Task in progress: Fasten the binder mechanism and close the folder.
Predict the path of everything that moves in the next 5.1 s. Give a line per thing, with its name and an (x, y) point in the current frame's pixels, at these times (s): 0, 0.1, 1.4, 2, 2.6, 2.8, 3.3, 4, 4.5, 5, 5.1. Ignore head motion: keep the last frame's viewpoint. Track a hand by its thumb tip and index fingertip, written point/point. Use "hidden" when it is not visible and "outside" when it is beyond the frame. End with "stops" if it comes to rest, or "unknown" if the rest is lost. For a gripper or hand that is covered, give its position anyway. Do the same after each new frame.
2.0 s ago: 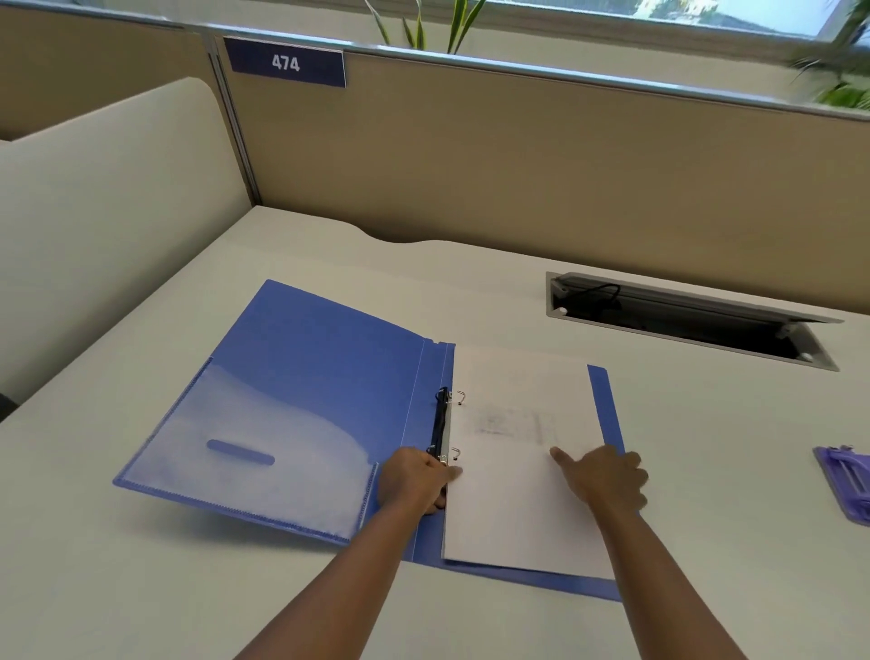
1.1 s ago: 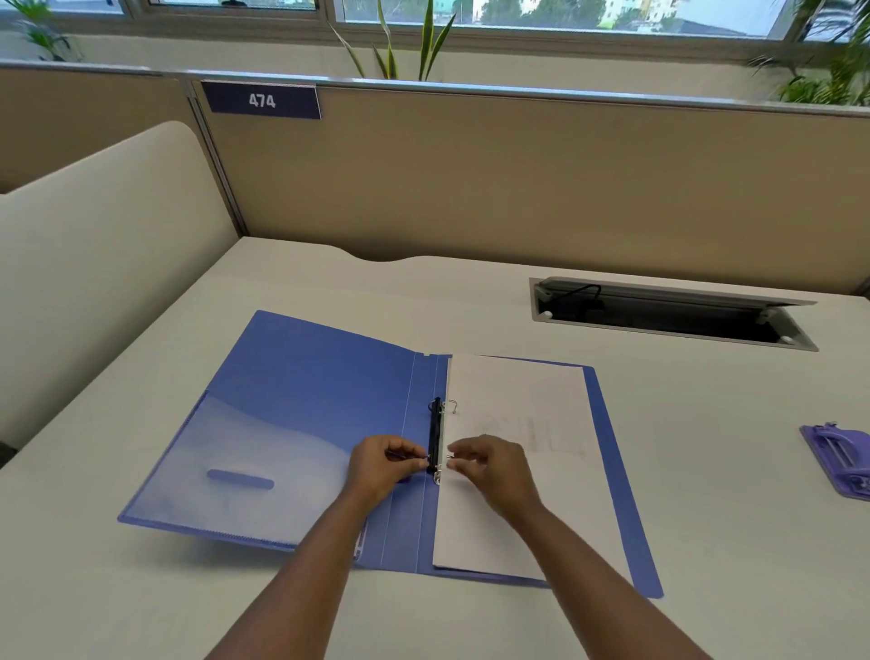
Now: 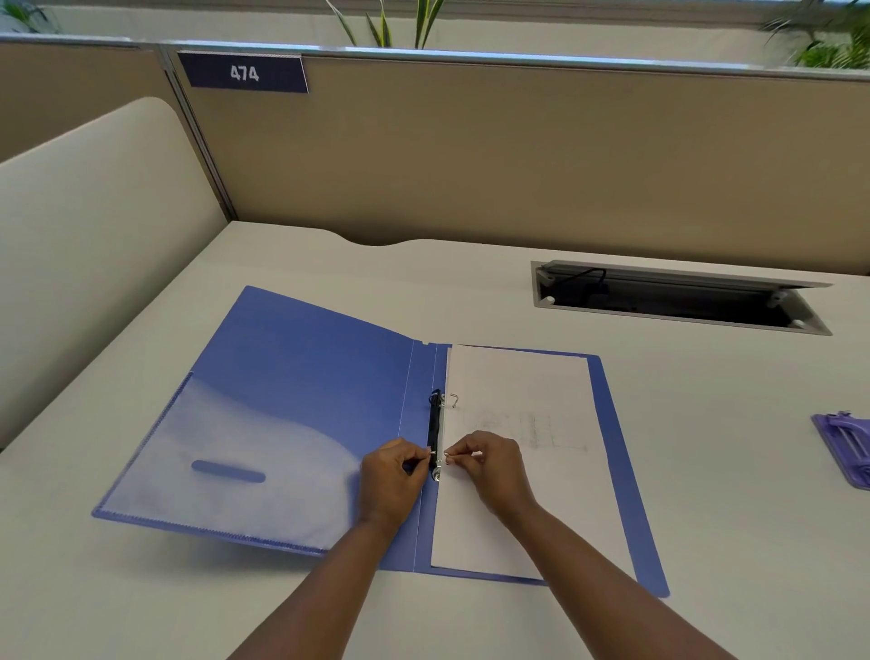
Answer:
blue ring binder: (405, 442) (405, 442) (405, 442) (405, 442) (405, 442) (405, 442) (405, 442) (405, 442) (422, 447) (433, 456) (433, 456)
stack of printed paper sheets: (525, 452) (525, 452) (525, 452) (525, 452) (525, 452) (525, 452) (525, 452) (525, 452) (548, 440) (560, 432) (565, 439)
left hand: (426, 457)/(427, 456) (426, 457)/(426, 455) (423, 434)/(426, 443) (456, 422)/(446, 434) (464, 453)/(458, 459) (469, 463)/(452, 432) (446, 456)/(445, 456) (450, 460)/(445, 456) (472, 447)/(467, 455) (471, 439)/(478, 447) (446, 418)/(461, 419)
right hand: (451, 452)/(445, 453) (451, 453)/(446, 453) (466, 443)/(452, 433) (469, 445)/(448, 439) (455, 428)/(459, 431) (454, 432)/(466, 426) (468, 420)/(455, 390) (476, 434)/(462, 404) (517, 448)/(560, 418) (560, 476)/(601, 434) (534, 481)/(548, 427)

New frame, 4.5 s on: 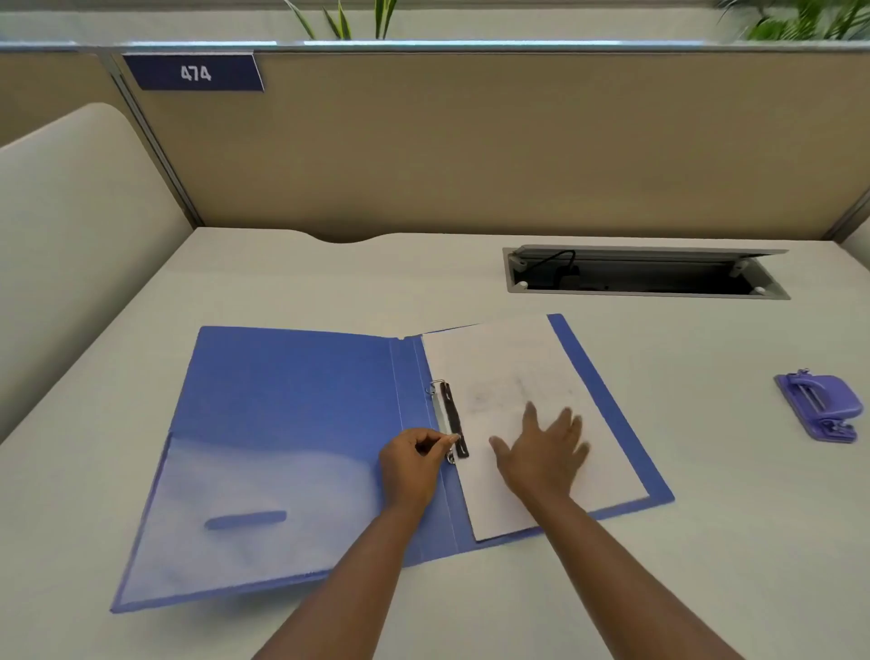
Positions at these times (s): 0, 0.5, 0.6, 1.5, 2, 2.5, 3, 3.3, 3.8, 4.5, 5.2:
stack of printed paper sheets: (523, 419) (534, 412) (538, 418) (470, 436) (467, 438) (397, 458) (387, 454) (424, 453) (462, 443) (415, 451) (463, 434)
left hand: (453, 434)/(449, 442) (451, 426)/(458, 433) (425, 407)/(441, 407) (344, 453)/(346, 448) (339, 456)/(343, 450) (339, 452)/(352, 445) (334, 435)/(350, 444) (339, 444)/(349, 451) (333, 445)/(344, 450) stops
right hand: (497, 431)/(538, 398) (540, 454)/(577, 410) (514, 461)/(525, 408) (528, 455)/(611, 434) (536, 460)/(588, 417) (428, 505)/(429, 437) (418, 502)/(432, 479) (503, 421)/(508, 432) (592, 436)/(604, 446) (456, 472)/(451, 436) (576, 434)/(604, 416)

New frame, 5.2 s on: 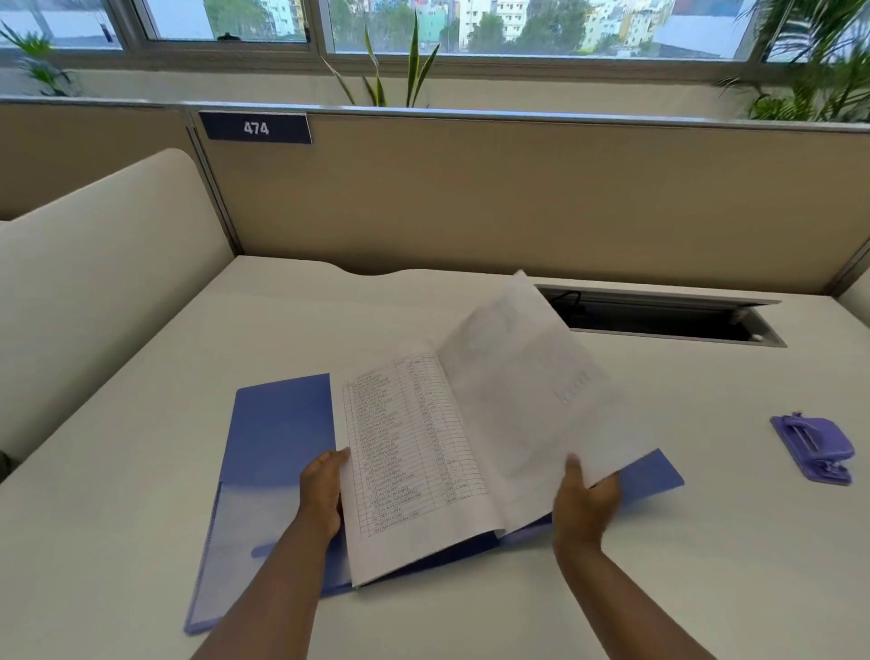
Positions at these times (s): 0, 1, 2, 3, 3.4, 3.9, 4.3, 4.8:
blue ring binder: (419, 460) (421, 457) (422, 459) (426, 460) (425, 461) (425, 457) (423, 450) (465, 446)
stack of printed paper sheets: (469, 435) (472, 437) (452, 441) (406, 458) (405, 460) (413, 453) (417, 450) (455, 420)
left hand: (350, 454)/(357, 459) (359, 454)/(339, 449) (368, 453)/(358, 451) (356, 440)/(360, 445) (354, 450)/(357, 450) (257, 448)/(233, 434) (230, 420)/(220, 435) (346, 328)/(358, 322)
right hand: (574, 454)/(600, 440) (595, 397)/(627, 412) (517, 381)/(526, 383) (424, 447)/(444, 400) (436, 471)/(452, 410) (468, 464)/(483, 422) (458, 545)/(475, 438) (494, 483)/(517, 423)

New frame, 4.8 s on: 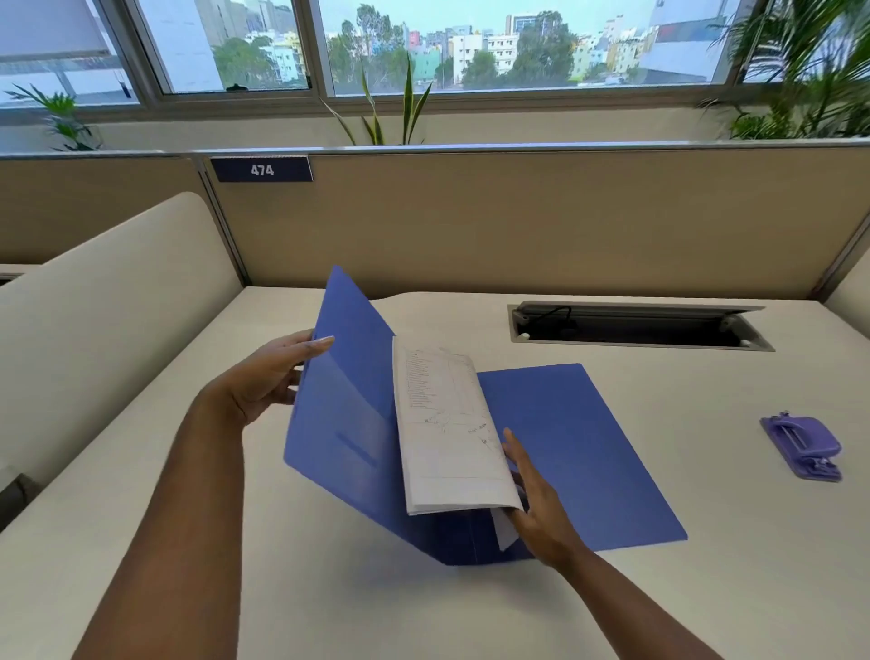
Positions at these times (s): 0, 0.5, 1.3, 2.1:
blue ring binder: (455, 449) (521, 451) (566, 449) (540, 453)
stack of printed paper sheets: (449, 429) (565, 419) hidden hidden
left hand: (342, 344)/(355, 340) (476, 362)/(468, 330) (536, 471)/(524, 423) (531, 473)/(513, 421)
right hand: (486, 486)/(508, 430) (575, 463)/(549, 456) (747, 497)/(724, 486) (616, 471)/(621, 467)

